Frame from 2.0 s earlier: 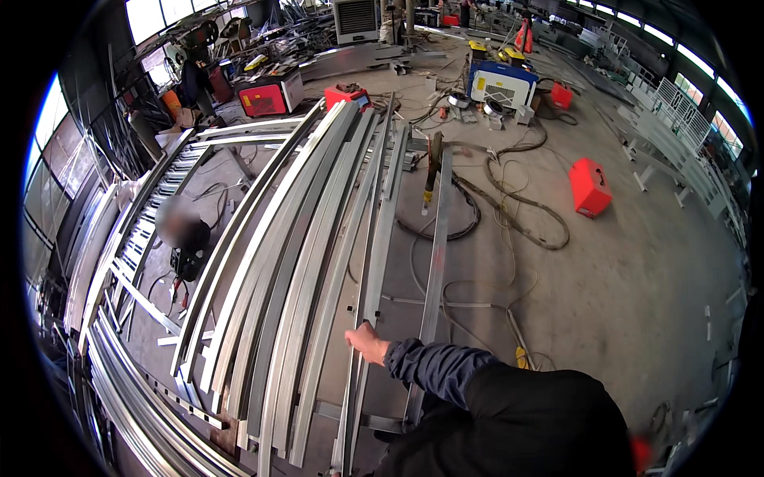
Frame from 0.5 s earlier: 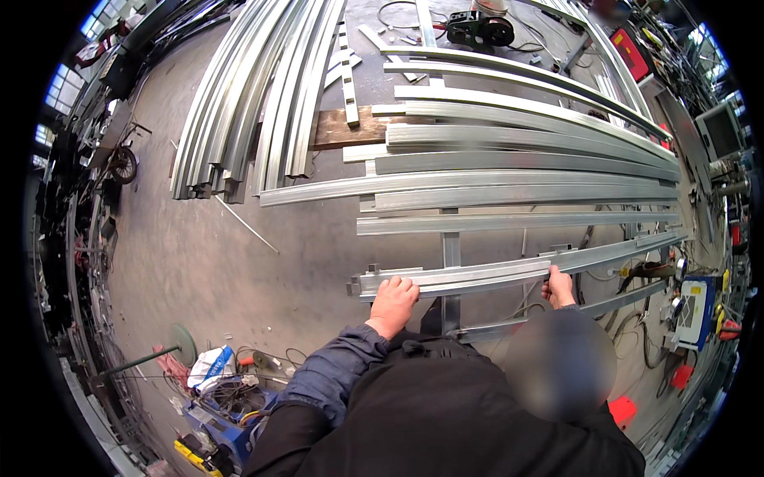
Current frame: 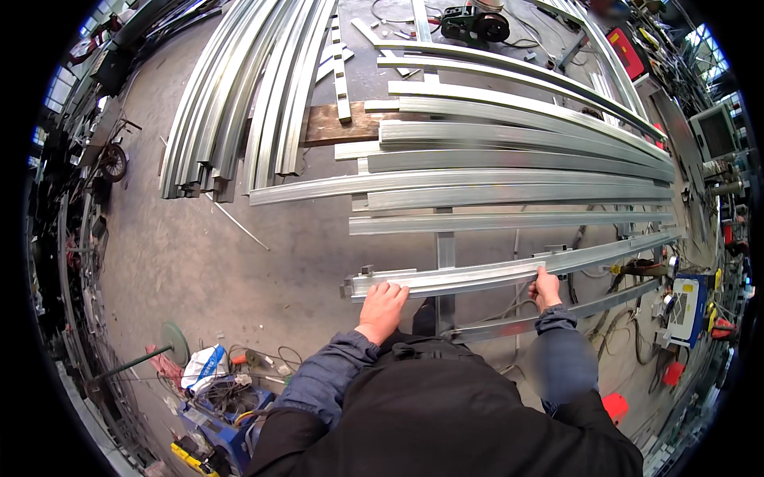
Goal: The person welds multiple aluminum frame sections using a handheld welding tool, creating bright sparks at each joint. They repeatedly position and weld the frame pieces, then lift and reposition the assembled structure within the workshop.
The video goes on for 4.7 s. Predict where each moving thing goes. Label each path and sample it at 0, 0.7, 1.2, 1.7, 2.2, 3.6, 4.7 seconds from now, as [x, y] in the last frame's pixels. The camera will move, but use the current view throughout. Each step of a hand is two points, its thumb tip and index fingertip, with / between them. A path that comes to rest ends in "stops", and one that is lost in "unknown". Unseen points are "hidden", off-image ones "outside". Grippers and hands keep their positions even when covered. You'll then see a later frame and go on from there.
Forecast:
long silver metal rail: [525, 271] [549, 274] stops
long silver metal tube: [525, 219] [526, 225] [536, 222] [556, 227] [566, 239] [533, 262] [538, 258]
left hand: [402, 301]/[406, 291] [382, 238]/[398, 221] [375, 246]/[392, 231] [362, 287]/[366, 267] [373, 291]/[373, 280] [386, 281]/[395, 268] [409, 311]/[428, 291]
right hand: [541, 263]/[533, 277] [501, 299]/[494, 313] [512, 250]/[505, 252] [505, 235]/[502, 242] [517, 244]/[513, 249] [487, 296]/[489, 284] [477, 272]/[474, 263]

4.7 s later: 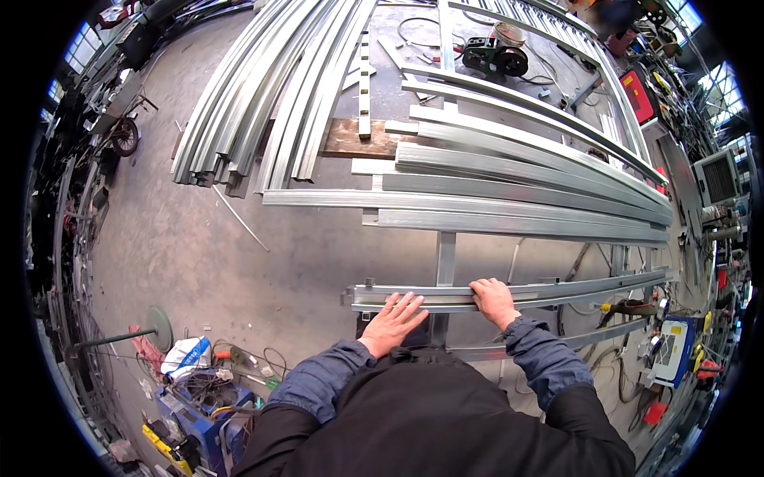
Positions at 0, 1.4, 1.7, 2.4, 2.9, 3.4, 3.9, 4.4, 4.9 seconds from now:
slim silver metal tube: [543, 117] [543, 117] [543, 128] [542, 132] [575, 192] [573, 207] [562, 249] [562, 281] [557, 281]
left hand: [406, 326]/[426, 309] [402, 143]/[401, 126] [414, 98]/[414, 86] [416, 94]/[413, 89] [412, 228]/[412, 215] [381, 316]/[380, 288] [353, 325]/[355, 303] [363, 304]/[369, 286] [347, 296]/[355, 279]
right hand: [474, 296]/[472, 287] [456, 300]/[464, 288] [455, 299]/[464, 286] [455, 299]/[462, 285] [452, 299]/[460, 283] [570, 212]/[564, 219] [509, 259]/[506, 263] [531, 276]/[525, 280] [536, 275]/[532, 279]

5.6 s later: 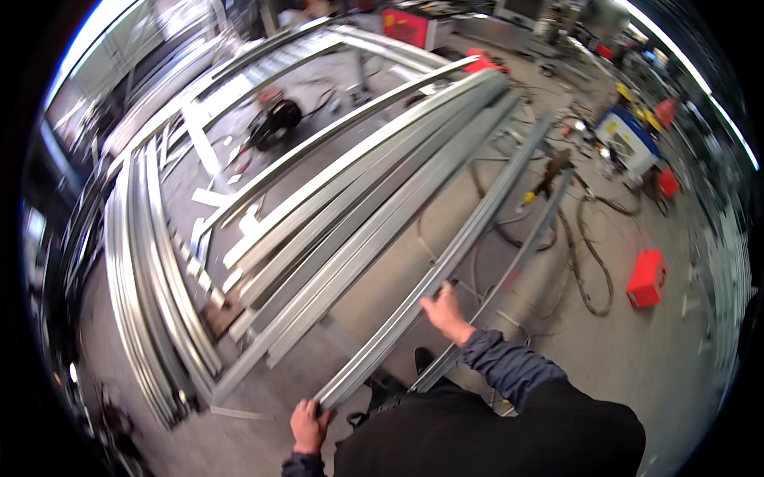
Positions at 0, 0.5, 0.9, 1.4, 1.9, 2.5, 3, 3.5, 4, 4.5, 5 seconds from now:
slim silver metal tube: [454, 256] [410, 298] [397, 315] [390, 324] [378, 336] [377, 334] [371, 334] [391, 318] [398, 318] [415, 279] [397, 221]
left hand: [333, 413]/[320, 406] [335, 408]/[322, 398] [360, 398]/[340, 380] [366, 385]/[341, 363] [353, 385]/[343, 378] [350, 386]/[345, 381] [355, 385]/[338, 377] [362, 388]/[339, 371] [360, 388]/[338, 374] [352, 389]/[326, 373] [342, 384]/[318, 365]
right hand: [424, 298]/[439, 284] [383, 355]/[371, 344] [384, 353]/[372, 345] [356, 341]/[346, 331] [375, 367]/[353, 359] [374, 365]/[355, 363] [367, 357]/[349, 347] [370, 358]/[365, 344] [370, 368]/[356, 345] [492, 466]/[471, 461] unknown

